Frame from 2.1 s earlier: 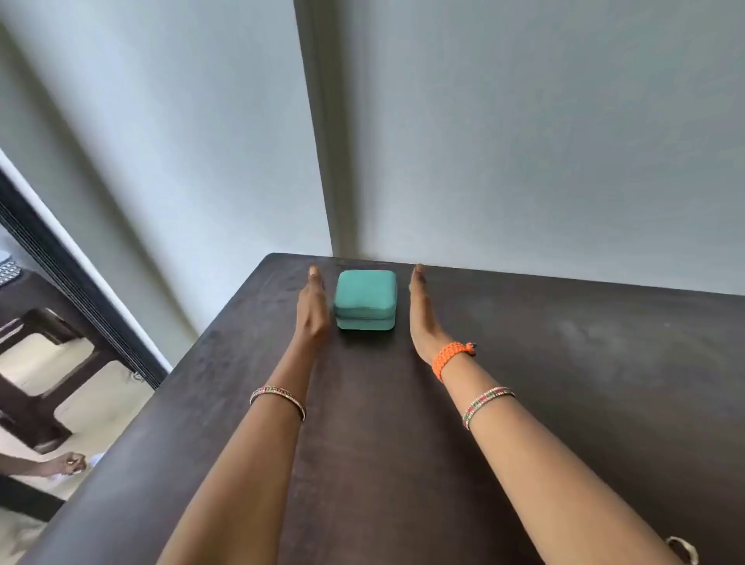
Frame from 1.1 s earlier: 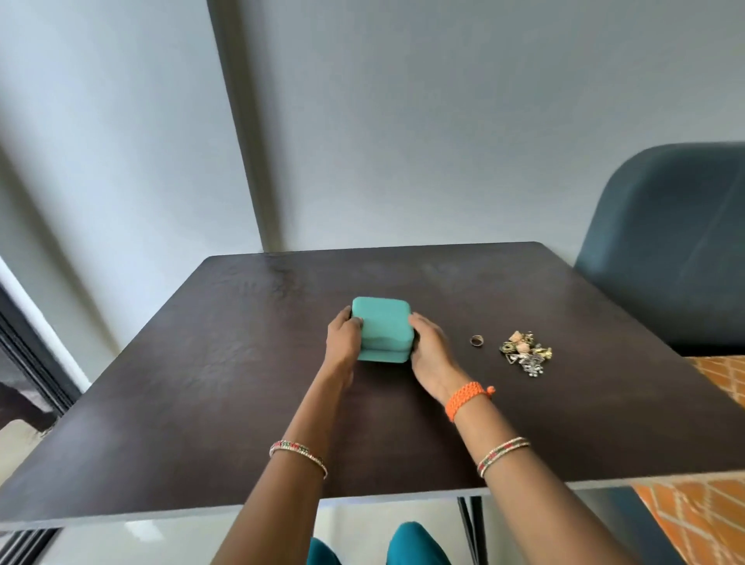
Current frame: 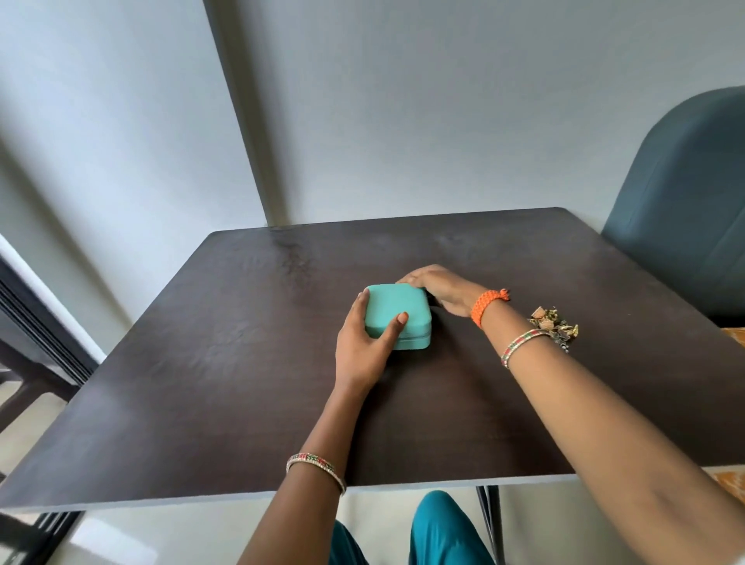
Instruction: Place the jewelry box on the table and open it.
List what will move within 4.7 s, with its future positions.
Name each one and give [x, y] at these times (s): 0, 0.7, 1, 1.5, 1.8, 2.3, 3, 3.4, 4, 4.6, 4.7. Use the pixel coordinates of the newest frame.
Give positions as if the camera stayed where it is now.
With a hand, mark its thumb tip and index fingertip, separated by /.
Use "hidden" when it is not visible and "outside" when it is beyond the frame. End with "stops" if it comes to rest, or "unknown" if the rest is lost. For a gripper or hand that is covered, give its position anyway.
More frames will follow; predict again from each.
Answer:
left hand: [404, 314]/[367, 290] [403, 315]/[370, 292] [402, 318]/[374, 292] [403, 320]/[375, 294] [403, 321]/[377, 293] [400, 319]/[374, 295] [403, 314]/[376, 297] [402, 316]/[375, 302] [383, 311]/[372, 307] [391, 343]/[383, 343] [403, 344]/[382, 345]
right hand: [415, 288]/[396, 290] [436, 299]/[413, 304] [440, 297]/[420, 306] [444, 299]/[421, 311] [439, 299]/[422, 309] [426, 295]/[409, 290] [442, 307]/[438, 298] [443, 336]/[438, 325] [393, 355]/[387, 364] [415, 325]/[399, 301] [408, 334]/[392, 302]

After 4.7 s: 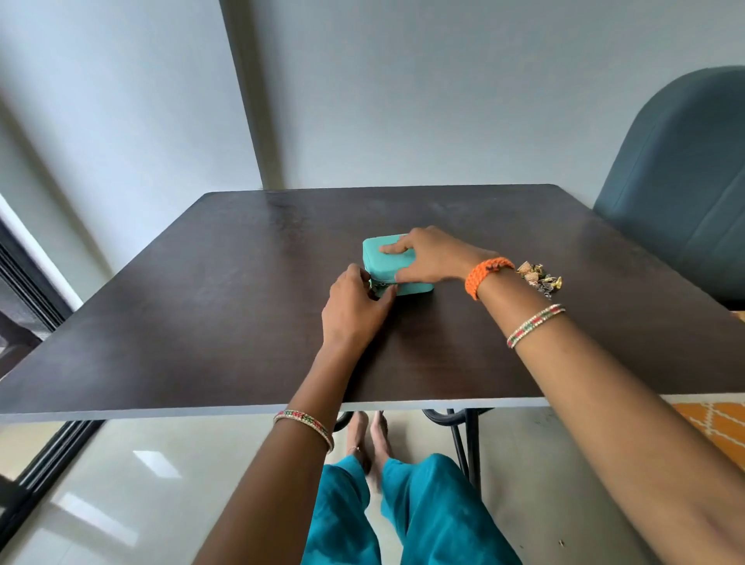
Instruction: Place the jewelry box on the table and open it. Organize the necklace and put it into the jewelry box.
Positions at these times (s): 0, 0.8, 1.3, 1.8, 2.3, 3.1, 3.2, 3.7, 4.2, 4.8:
teal jewelry box: [395, 266] [395, 267] [397, 267] [388, 279] [397, 280] [398, 281] [398, 282] [386, 278] stops
left hand: [391, 285]/[372, 287] [351, 253]/[346, 256] [368, 257]/[379, 248] [353, 287]/[376, 260] [356, 243]/[380, 255] [369, 271]/[372, 249] [366, 270]/[374, 252] [350, 268]/[352, 260] [352, 266]/[351, 262] [338, 267]/[349, 266]
right hand: [397, 276]/[383, 248] [411, 281]/[385, 246] [408, 281]/[382, 247] [400, 295]/[378, 256] [396, 247]/[392, 230] [434, 231]/[428, 224] [431, 237]/[429, 225] [419, 243]/[420, 230] [399, 263]/[392, 252] [369, 282]/[380, 284]

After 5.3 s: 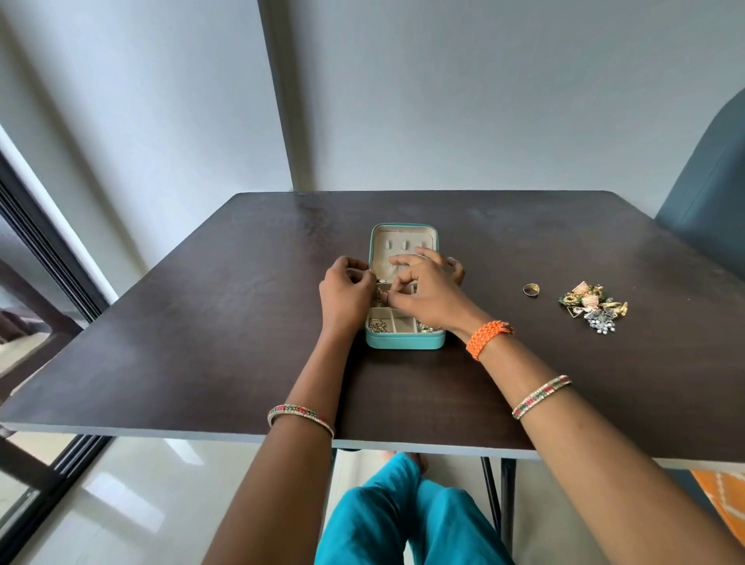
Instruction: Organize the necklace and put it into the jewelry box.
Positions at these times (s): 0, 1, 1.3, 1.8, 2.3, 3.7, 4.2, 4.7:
teal jewelry box: [404, 296] [389, 299] stops
short plain silver chain: [383, 288] hidden hidden hidden [578, 381] [586, 380] [584, 370] [592, 472]
left hand: [364, 273]/[365, 270] [393, 223]/[396, 236] [405, 244]/[416, 256] [489, 326]/[485, 340] [512, 357]/[525, 366] [530, 365]/[523, 364] [533, 377]/[528, 383] [490, 306]/[492, 314]
right hand: [384, 296]/[387, 300] [390, 210]/[391, 221] [464, 140]/[460, 151] [540, 175]/[529, 179] [500, 269]/[498, 274] [491, 271]/[498, 276] [489, 273]/[503, 275] [493, 241]/[492, 246]

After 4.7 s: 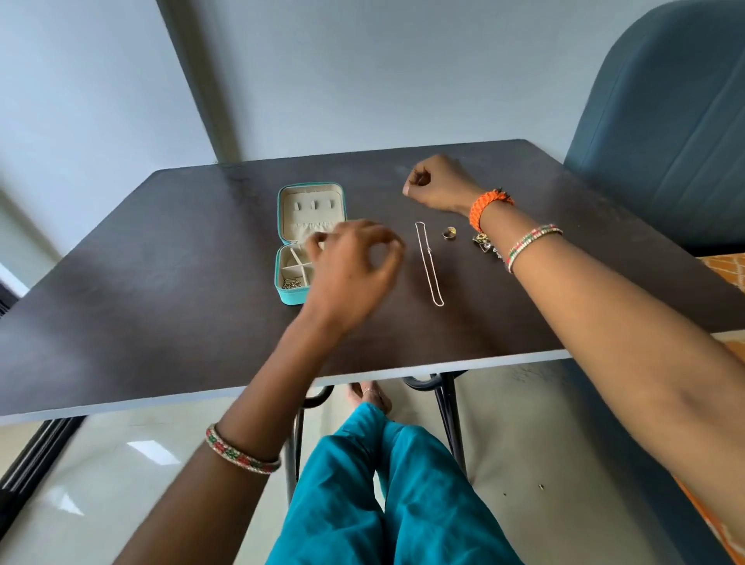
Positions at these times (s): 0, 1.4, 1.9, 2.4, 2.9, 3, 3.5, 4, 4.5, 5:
silver necklace with pearl pendant: [292, 282] hidden [288, 271] [272, 215] [292, 204] [282, 191] [318, 225] [269, 204] [190, 205] [278, 251]
left hand: [398, 243]/[404, 252] [284, 263]/[292, 252] [269, 260]/[287, 253] [282, 228]/[296, 251] [226, 175]/[253, 189] [196, 157]/[222, 174] [235, 169]/[263, 213] [213, 132]/[217, 182] [56, 97]/[85, 139] [168, 136]/[186, 152]
right hand: [410, 189]/[411, 195] [287, 278]/[292, 276] [288, 257]/[292, 258] [271, 182]/[270, 186] [328, 139]/[322, 142] [341, 127]/[335, 134] [269, 145]/[261, 150] [285, 146]/[257, 126] [297, 163]/[277, 138] [290, 81]/[271, 76]

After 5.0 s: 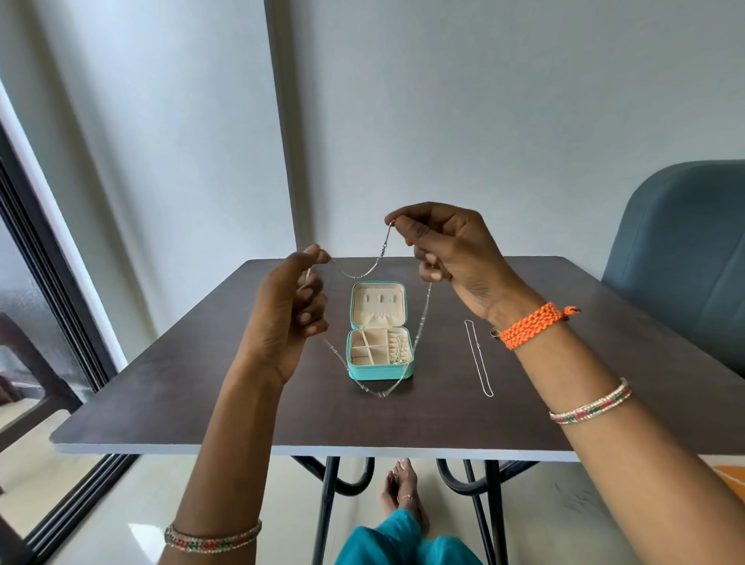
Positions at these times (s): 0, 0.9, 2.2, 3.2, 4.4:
silver necklace with pearl pendant: [378, 332] [410, 347] [435, 316] [478, 329] [445, 345]
left hand: [320, 253]/[328, 262] [405, 232]/[398, 202] [422, 352]/[436, 369] [468, 402]/[456, 425] [463, 388]/[440, 413]
right hand: [400, 225]/[390, 223] [401, 252]/[391, 241] [475, 226]/[468, 230] [486, 253]/[482, 256] [434, 299]/[438, 295]

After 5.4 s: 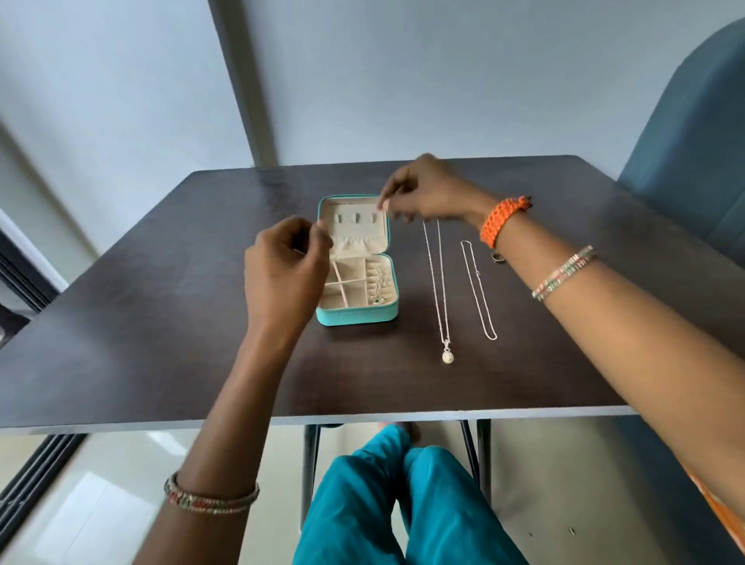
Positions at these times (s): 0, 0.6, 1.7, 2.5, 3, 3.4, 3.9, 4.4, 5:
teal jewelry box: [356, 267] [349, 273] [338, 282] [322, 342] stops
long fine silver chain necklace: [378, 287] [378, 287] [356, 241] [388, 263] [350, 244] [358, 322] [322, 260] [294, 257] [344, 266]
left hand: [320, 224]/[328, 246] [320, 298]/[327, 268] [307, 272]/[312, 253] [293, 172]/[296, 213] [229, 194]/[241, 175] [322, 234]/[347, 247] [248, 212]/[250, 212] [289, 239]/[297, 196] [353, 268]/[366, 268]
right hand: [389, 207]/[380, 210] [382, 254]/[374, 258] [347, 213]/[353, 219] [408, 138]/[417, 149] [428, 176]/[441, 201] [306, 231]/[321, 253] [359, 238]/[379, 254] [327, 270]/[319, 278] [346, 248]/[332, 247]

